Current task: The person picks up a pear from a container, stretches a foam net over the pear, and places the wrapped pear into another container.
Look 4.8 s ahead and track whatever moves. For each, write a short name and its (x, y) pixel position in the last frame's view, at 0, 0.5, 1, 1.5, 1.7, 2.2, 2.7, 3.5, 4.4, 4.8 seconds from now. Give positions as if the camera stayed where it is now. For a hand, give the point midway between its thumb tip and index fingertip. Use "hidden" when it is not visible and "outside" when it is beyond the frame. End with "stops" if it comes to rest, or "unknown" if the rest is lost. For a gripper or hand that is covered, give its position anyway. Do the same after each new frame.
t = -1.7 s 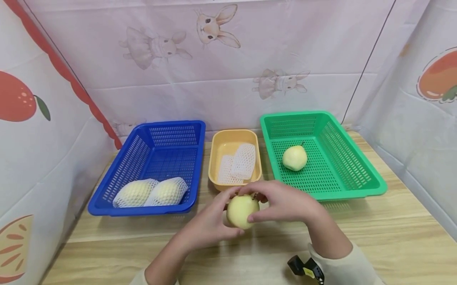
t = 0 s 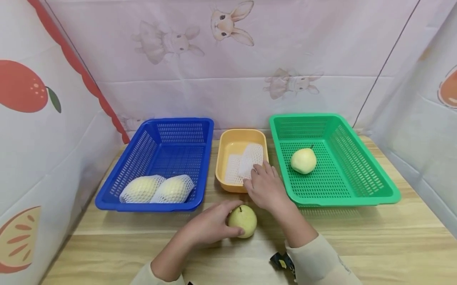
pale yellow pear: (243, 222) (243, 222) (245, 226) (245, 226) (245, 226) (245, 226) (245, 224) (243, 225) (240, 184) (238, 178)
white foam net sleeve: (251, 159) (250, 159) (249, 183) (246, 197) (247, 200) (248, 205) (245, 211) (243, 215) (233, 173) (232, 170)
left hand: (241, 215) (241, 215) (227, 193) (236, 200) (236, 200) (239, 205) (239, 218) (240, 222) (232, 186) (236, 185)
right hand: (246, 175) (257, 163) (259, 180) (254, 188) (253, 185) (250, 206) (249, 216) (250, 220) (243, 184) (245, 180)

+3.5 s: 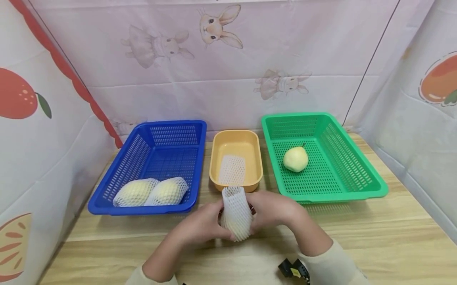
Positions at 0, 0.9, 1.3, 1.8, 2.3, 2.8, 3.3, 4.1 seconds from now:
pale yellow pear: (236, 224) (230, 184) (228, 177) (221, 176) (216, 176) (155, 164) (154, 158) (165, 167)
white foam net sleeve: (236, 214) (223, 173) (223, 170) (222, 175) (218, 174) (156, 162) (155, 157) (166, 167)
left hand: (233, 221) (224, 186) (227, 185) (213, 171) (212, 173) (154, 161) (153, 157) (160, 167)
right hand: (243, 219) (234, 183) (235, 180) (230, 184) (230, 190) (261, 165) (289, 153) (304, 152)

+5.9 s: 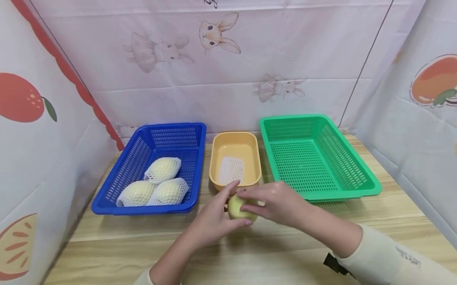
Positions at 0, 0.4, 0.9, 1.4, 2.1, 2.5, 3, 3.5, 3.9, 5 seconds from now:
pale yellow pear: (242, 209) (234, 225) stops
white foam net sleeve: (231, 170) (231, 170) (231, 170) (225, 167) (219, 162) (229, 165) (211, 175) (206, 186) (210, 185) (221, 202)
left hand: (243, 199) (236, 222) (235, 220) (235, 220) (234, 219) (226, 205) (221, 192) (219, 196) (215, 192) (221, 201)
right hand: (237, 203) (226, 191) (223, 183) (221, 180) (233, 164) (240, 169) (227, 195) (223, 193) (235, 187) (233, 202)

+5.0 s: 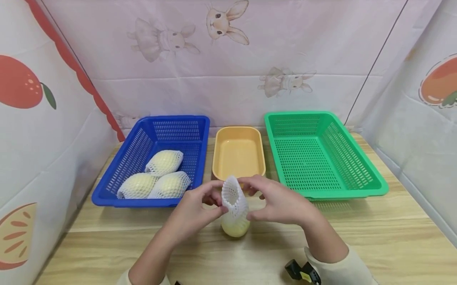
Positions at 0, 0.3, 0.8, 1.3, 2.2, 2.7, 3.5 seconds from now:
pale yellow pear: (235, 222) (235, 222) (234, 220) (234, 223) (231, 180) (227, 180) (182, 163)
white foam net sleeve: (234, 203) (236, 206) (238, 212) (234, 217) (228, 172) (225, 174) (186, 159)
left hand: (224, 197) (228, 200) (231, 212) (227, 221) (218, 183) (219, 180) (181, 166)
right hand: (237, 199) (232, 206) (232, 214) (236, 220) (235, 178) (229, 183) (184, 166)

